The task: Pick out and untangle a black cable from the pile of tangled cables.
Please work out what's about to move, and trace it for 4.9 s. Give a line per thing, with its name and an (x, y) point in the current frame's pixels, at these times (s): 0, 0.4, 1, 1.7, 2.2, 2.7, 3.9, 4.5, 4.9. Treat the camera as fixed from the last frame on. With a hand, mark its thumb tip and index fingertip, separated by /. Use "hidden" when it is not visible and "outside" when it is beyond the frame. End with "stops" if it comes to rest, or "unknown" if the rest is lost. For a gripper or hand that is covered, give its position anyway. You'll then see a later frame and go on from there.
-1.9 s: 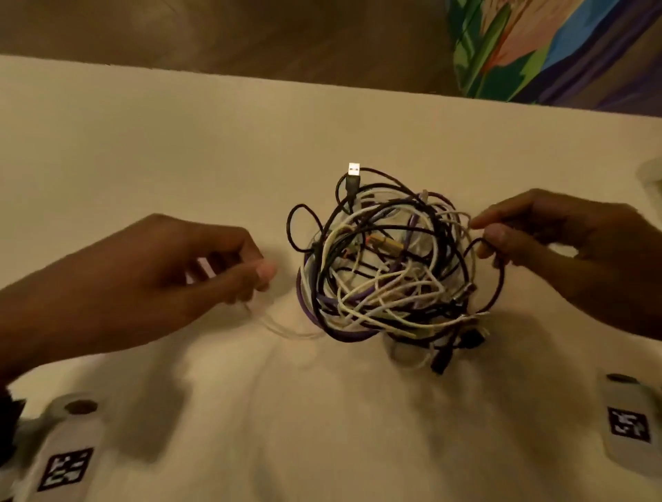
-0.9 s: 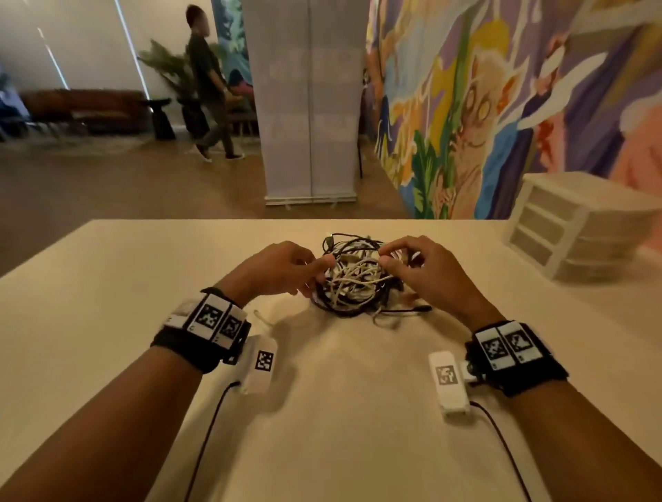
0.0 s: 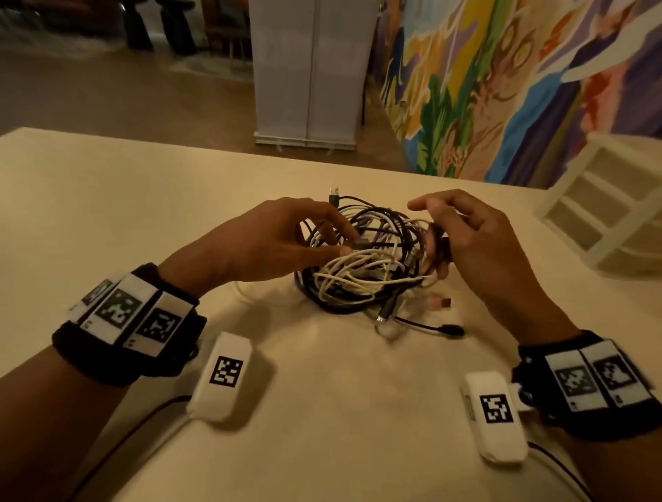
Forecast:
pile of tangled cables: (364, 259) (358, 257) (340, 276) (352, 275) (355, 279) (358, 288) (348, 288) (357, 291) (357, 291)
thick black braided cable: hidden hidden hidden hidden (380, 199) (405, 195) (364, 197) (291, 168) (315, 313)
left hand: (349, 250)/(359, 236) (333, 215)/(336, 208) (345, 267)/(351, 252) (361, 272)/(371, 259) (358, 274)/(360, 262) (399, 274)/(411, 233) (282, 238)/(301, 220) (269, 206)/(287, 182) (258, 319)/(294, 321)
right hand: (434, 204)/(412, 207) (426, 240)/(416, 238) (398, 251)/(394, 264) (405, 229)/(398, 233) (418, 204)/(397, 226) (443, 186)/(426, 204) (453, 201)/(436, 185) (462, 189)/(450, 164) (466, 181)/(449, 187)

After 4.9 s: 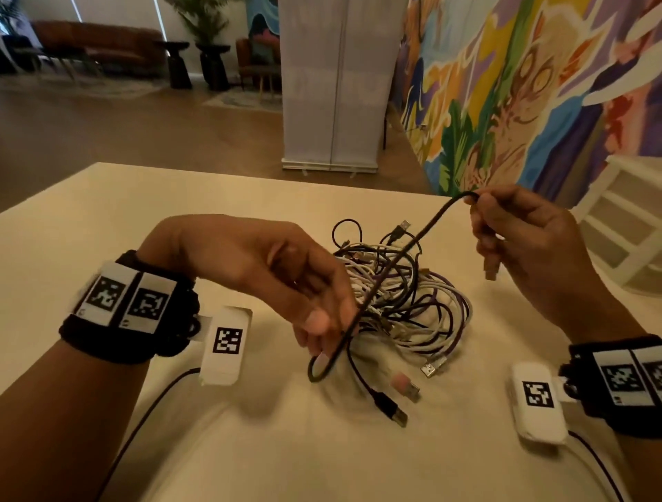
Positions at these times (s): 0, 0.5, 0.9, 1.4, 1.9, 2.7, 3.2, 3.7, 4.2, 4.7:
pile of tangled cables: (398, 300) (404, 305) (399, 302) (395, 301) (404, 299) (412, 309) (407, 291) (407, 291) (410, 274) (403, 290)
thick black braided cable: (357, 316) (419, 444) (431, 473) (417, 468) (436, 427) (419, 270) (421, 117) (461, 121) (479, 127) (476, 163)
left hand: (310, 319)/(341, 321) (364, 327)/(400, 270) (364, 301)/(375, 273) (366, 310)/(396, 279) (363, 316)/(389, 295) (434, 251)/(415, 248) (424, 208)/(415, 211) (416, 178)/(407, 188) (406, 250)/(405, 243) (343, 205)/(349, 199)
right hand: (487, 204)/(471, 209) (483, 206)/(495, 233) (428, 276)/(424, 272) (405, 281)/(413, 293) (445, 204)/(426, 217) (473, 195)/(473, 187) (437, 217)/(428, 211) (427, 231)/(416, 226) (482, 184)/(507, 181) (520, 173)/(494, 170)

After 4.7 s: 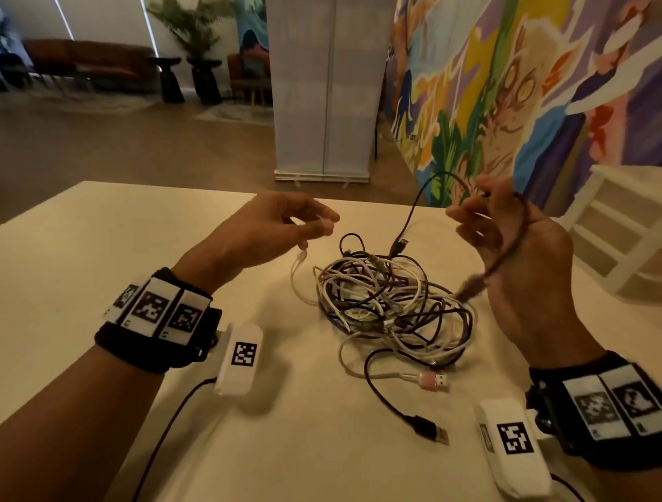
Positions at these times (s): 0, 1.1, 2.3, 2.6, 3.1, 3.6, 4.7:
pile of tangled cables: (393, 308) (406, 314) (397, 306) stops
thick black braided cable: (460, 181) (475, 264) (407, 173) (409, 138) (473, 94) (504, 122) (497, 153)
left hand: (330, 223)/(337, 216) (362, 260)/(368, 263) (345, 248)/(349, 253) (342, 238)/(346, 246) (340, 272)/(345, 263) (344, 251)/(355, 240) (328, 228)/(333, 242)
right hand: (505, 189)/(480, 186) (547, 179)/(524, 183) (386, 190)/(385, 198) (400, 150)/(397, 157) (467, 102)/(468, 115) (490, 129)/(491, 142) (515, 150)/(505, 148)

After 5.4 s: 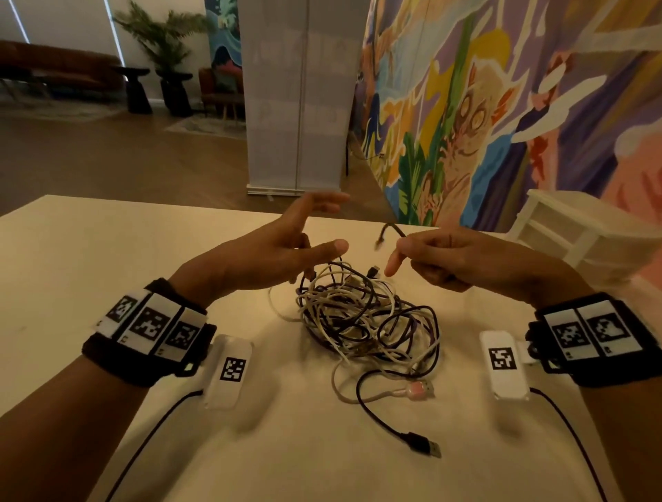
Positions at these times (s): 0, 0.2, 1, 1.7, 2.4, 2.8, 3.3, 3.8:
pile of tangled cables: (367, 321) (367, 321) (367, 321) (367, 321) (363, 326) (357, 340) stops
thick black braided cable: (395, 229) (381, 242) (370, 212) (420, 429) (440, 417) (461, 455) (475, 467) (488, 474)
thin black USB cable: hidden hidden hidden hidden (332, 252) (341, 256) (351, 249) (358, 223)
left hand: (344, 244)/(347, 202) (363, 253)/(382, 224) (311, 153)/(334, 159) (377, 212)/(393, 207) (327, 318)/(338, 313) (319, 320)/(340, 302) (326, 235)/(337, 235) (348, 223)/(350, 231)
right hand: (401, 240)/(388, 271) (399, 266)/(382, 293) (400, 240)/(390, 265) (396, 266)/(376, 252) (407, 284)/(389, 279) (396, 279)/(386, 274) (403, 258)/(394, 260) (395, 297)/(391, 271)

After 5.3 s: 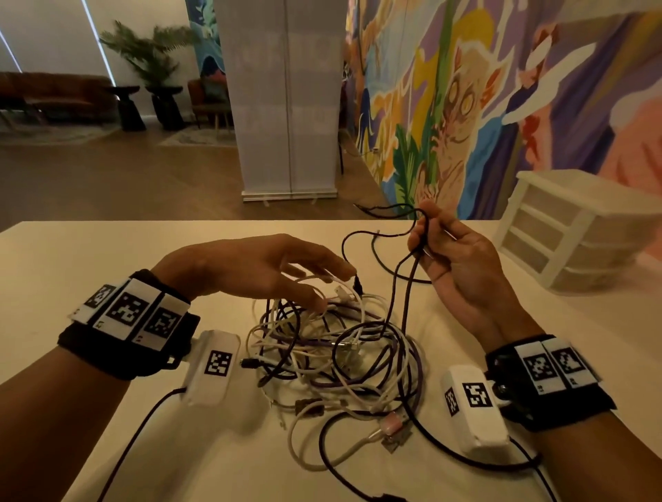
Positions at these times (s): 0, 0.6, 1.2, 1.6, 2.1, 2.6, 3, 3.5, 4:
pile of tangled cables: (336, 350) (337, 341) (337, 341) (342, 336) (340, 332) (340, 332) (340, 332) (339, 328) (344, 321)
thick black braided cable: (481, 466) (438, 437) (471, 476) (443, 426) (443, 441) (453, 475) (516, 485) (521, 484) (512, 450)
thin black USB cable: (398, 209) (392, 185) (395, 203) (429, 207) (416, 187) (317, 200) (315, 243) (293, 249) (297, 235)
left hand: (328, 303)/(354, 276) (378, 257)/(378, 260) (349, 223)/(358, 216) (370, 271)/(369, 257) (349, 191)/(361, 196) (203, 190)/(217, 189) (244, 237)/(262, 246) (214, 247)/(230, 251) (198, 247)/(212, 248)
right hand: (432, 225)/(419, 208) (427, 233)/(424, 215) (387, 243)/(379, 232) (465, 199)/(451, 194) (448, 211)/(429, 216) (413, 243)/(395, 236) (381, 279)/(387, 286) (359, 296)/(378, 300) (400, 202)/(413, 206)

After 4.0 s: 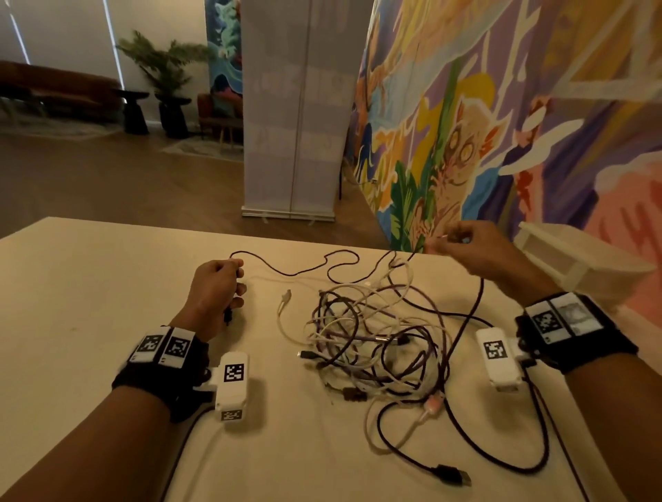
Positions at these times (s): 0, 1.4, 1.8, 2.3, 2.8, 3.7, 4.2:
pile of tangled cables: (378, 342) (416, 349) stops
thick black braided cable: (522, 471) (512, 484) (518, 473) (534, 487) (531, 462) (555, 483) (538, 449)
thin black USB cable: (326, 259) (341, 205) (277, 203) (300, 224) (341, 236) (330, 293) (367, 250)
left hand: (235, 261)/(247, 263) (366, 209)/(360, 214) (359, 186)/(353, 187) (386, 217)/(383, 214) (409, 248)/(414, 243) (379, 205)/(383, 251) (363, 195)/(366, 185)
right hand: (427, 240)/(438, 244) (437, 271)/(436, 262) (434, 207)/(451, 208) (439, 241)/(418, 212) (496, 185)/(485, 189) (411, 211)/(391, 211) (428, 186)/(419, 206)

